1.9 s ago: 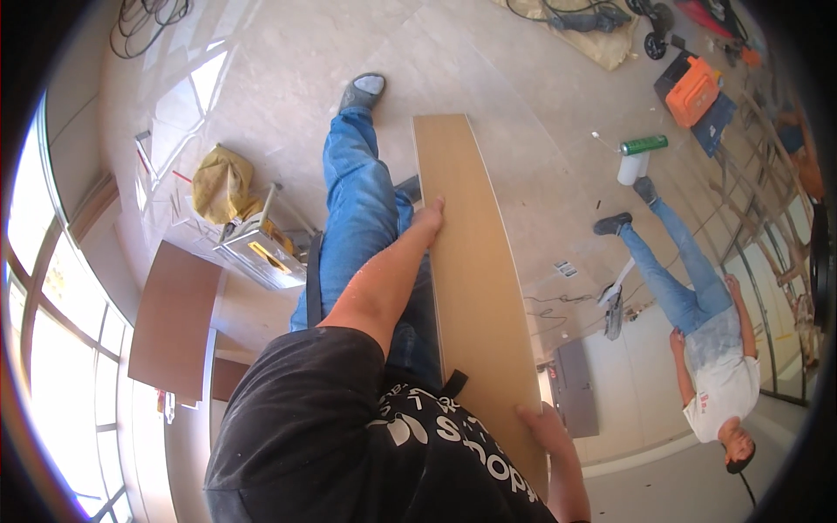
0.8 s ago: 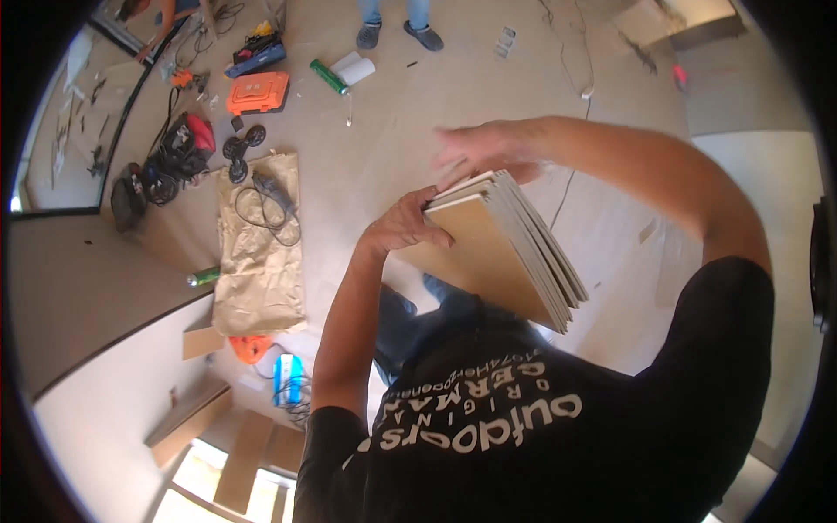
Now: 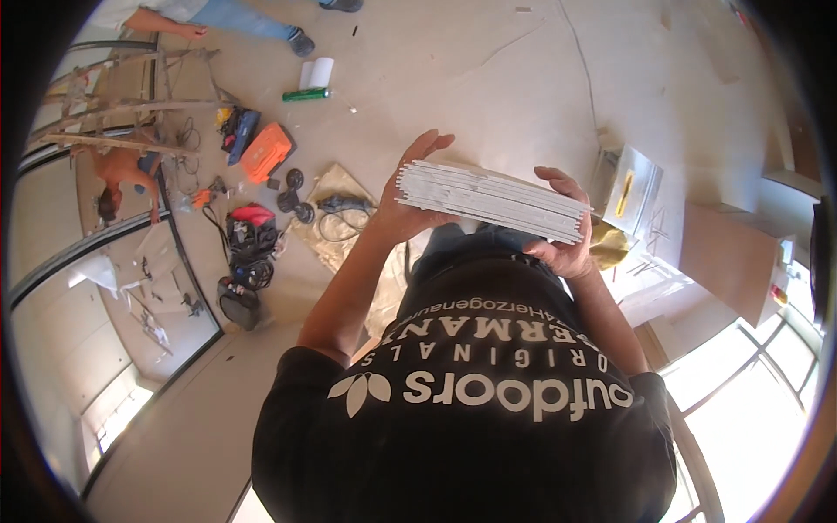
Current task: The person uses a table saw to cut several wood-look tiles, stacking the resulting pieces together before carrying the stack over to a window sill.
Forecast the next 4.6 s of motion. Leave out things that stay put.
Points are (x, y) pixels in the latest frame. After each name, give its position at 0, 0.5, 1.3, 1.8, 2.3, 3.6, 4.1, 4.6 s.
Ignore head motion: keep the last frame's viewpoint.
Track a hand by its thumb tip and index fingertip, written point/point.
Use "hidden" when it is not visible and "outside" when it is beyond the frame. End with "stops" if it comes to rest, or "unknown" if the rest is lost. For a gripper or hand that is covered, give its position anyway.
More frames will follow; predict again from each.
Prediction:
stack of wood-look tiles: (492, 200) (471, 219) (502, 204) (632, 421) (623, 482) (611, 488) stops
left hand: (461, 222)/(437, 137) (441, 211)/(436, 176) (459, 202)/(459, 134) (627, 415)/(670, 377) (632, 472)/(638, 470) (616, 490)/(618, 491) (612, 486)/(615, 487) (616, 483)/(618, 484)
right hand: (523, 257)/(555, 174) (499, 254)/(524, 196) (520, 254)/(563, 233) (609, 445)/(624, 437) (609, 498)/(605, 496) (597, 501)/(594, 501) (601, 497)/(595, 497) (609, 497)/(603, 496)

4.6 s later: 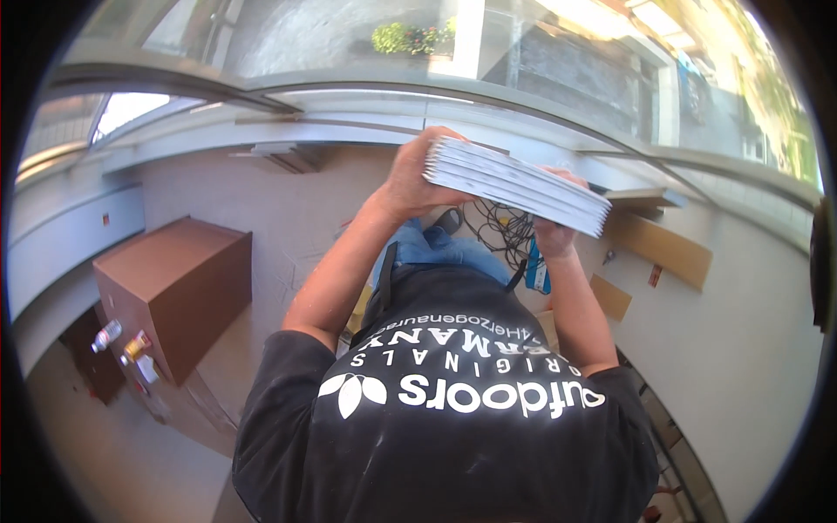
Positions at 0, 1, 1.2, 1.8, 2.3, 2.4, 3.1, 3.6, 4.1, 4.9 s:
stack of wood-look tiles: (515, 184) (529, 184) (523, 191) (521, 195) (524, 193) (526, 194) (528, 198) (527, 194) stops
left hand: (475, 199)/(463, 145) (451, 157)/(464, 129) (442, 154)/(462, 135) (437, 144)/(462, 127) (441, 138)/(467, 124) (439, 138)/(465, 124) (439, 134)/(470, 122) (437, 131)/(473, 120) stops
right hand: (531, 208)/(541, 186) (567, 238)/(605, 229) (567, 239)/(603, 233) (563, 251)/(593, 241) (560, 249)/(590, 240) (559, 253)/(587, 243) (555, 255)/(589, 248) (556, 249)/(591, 243) (553, 247)/(592, 241) (559, 239)/(602, 226)

